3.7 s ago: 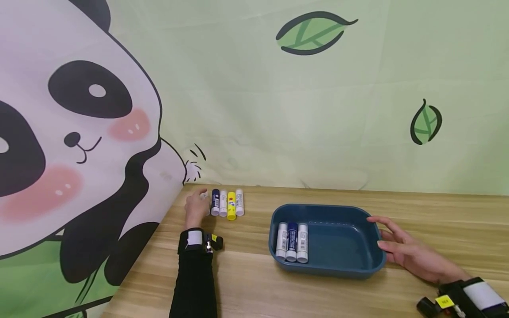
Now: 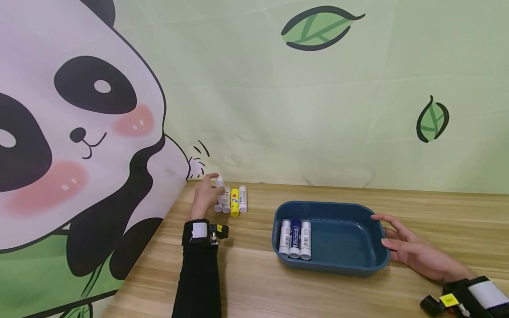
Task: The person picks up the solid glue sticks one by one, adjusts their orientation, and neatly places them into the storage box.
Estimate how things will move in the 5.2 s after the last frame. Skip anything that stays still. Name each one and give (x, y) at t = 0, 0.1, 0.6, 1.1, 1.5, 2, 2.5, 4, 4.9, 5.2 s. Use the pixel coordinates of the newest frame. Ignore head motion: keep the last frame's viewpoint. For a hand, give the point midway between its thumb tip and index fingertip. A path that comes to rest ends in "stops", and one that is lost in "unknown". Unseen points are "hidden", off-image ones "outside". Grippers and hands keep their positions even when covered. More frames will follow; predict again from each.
white glue stick: (220, 189) (222, 189) (231, 189) (237, 191) (246, 193) (253, 195) (259, 196) (296, 211) (316, 233) (318, 235)
left hand: (220, 179) (222, 180) (231, 180) (238, 180) (246, 182) (253, 183) (260, 183) (297, 200) (318, 225) (318, 228)

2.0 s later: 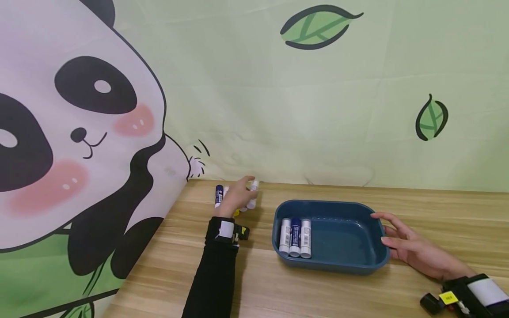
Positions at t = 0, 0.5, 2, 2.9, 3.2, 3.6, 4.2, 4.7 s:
white glue stick: (253, 194) (259, 195) (295, 209) (315, 231) (317, 233) (316, 237) stops
left hand: (253, 182) (260, 182) (297, 198) (318, 223) (318, 226) (318, 231) stops

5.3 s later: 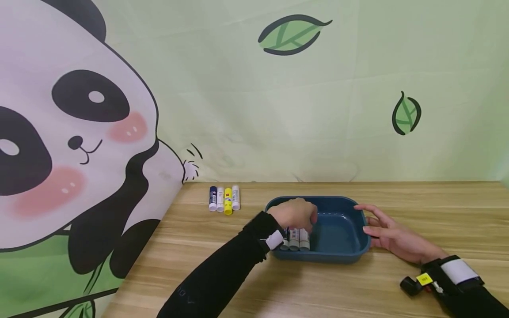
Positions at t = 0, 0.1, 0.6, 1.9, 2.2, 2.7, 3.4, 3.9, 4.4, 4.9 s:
left hand: (304, 222) (306, 219) (300, 198) (264, 173) (241, 166) (214, 167) (212, 183) (213, 188) stops

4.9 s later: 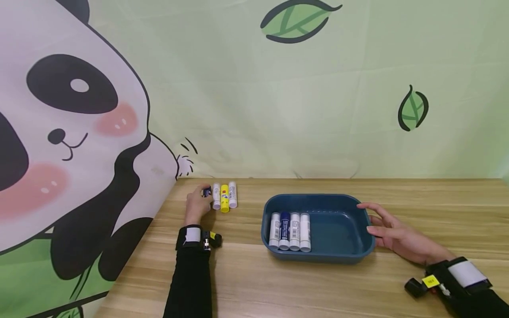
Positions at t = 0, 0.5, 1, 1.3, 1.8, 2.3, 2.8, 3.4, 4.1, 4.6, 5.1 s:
dark blue glue stick: (208, 196) (206, 196) (206, 189) (212, 187) (224, 185) (244, 182) (262, 184) (277, 191) (296, 203) (307, 214) (315, 223)
left hand: (211, 188) (209, 186) (207, 179) (212, 177) (223, 176) (242, 172) (261, 174) (276, 180) (294, 191) (308, 202) (316, 211)

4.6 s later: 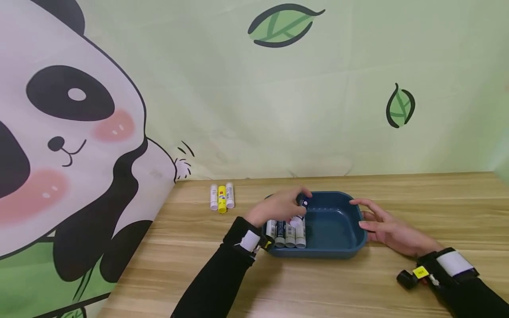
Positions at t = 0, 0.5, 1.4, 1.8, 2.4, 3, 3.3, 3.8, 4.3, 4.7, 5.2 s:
dark blue glue stick: (300, 211) (308, 220) (315, 230) (315, 230) (311, 233) stops
left hand: (302, 200) (310, 209) (313, 217) (312, 218) (308, 220) (308, 223) (309, 223) (315, 208) (302, 190) (292, 184) (278, 177)

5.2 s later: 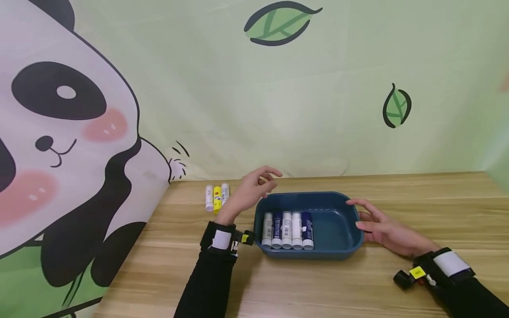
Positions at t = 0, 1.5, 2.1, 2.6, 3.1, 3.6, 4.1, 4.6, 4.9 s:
white glue stick: (209, 198) (209, 198) (209, 197) (207, 198) (207, 197) (206, 193) (210, 186) (217, 180) (232, 177)
left hand: (274, 177) (210, 182) (211, 188) (211, 190) (210, 186) (209, 182) (213, 174) (220, 169) (234, 167)

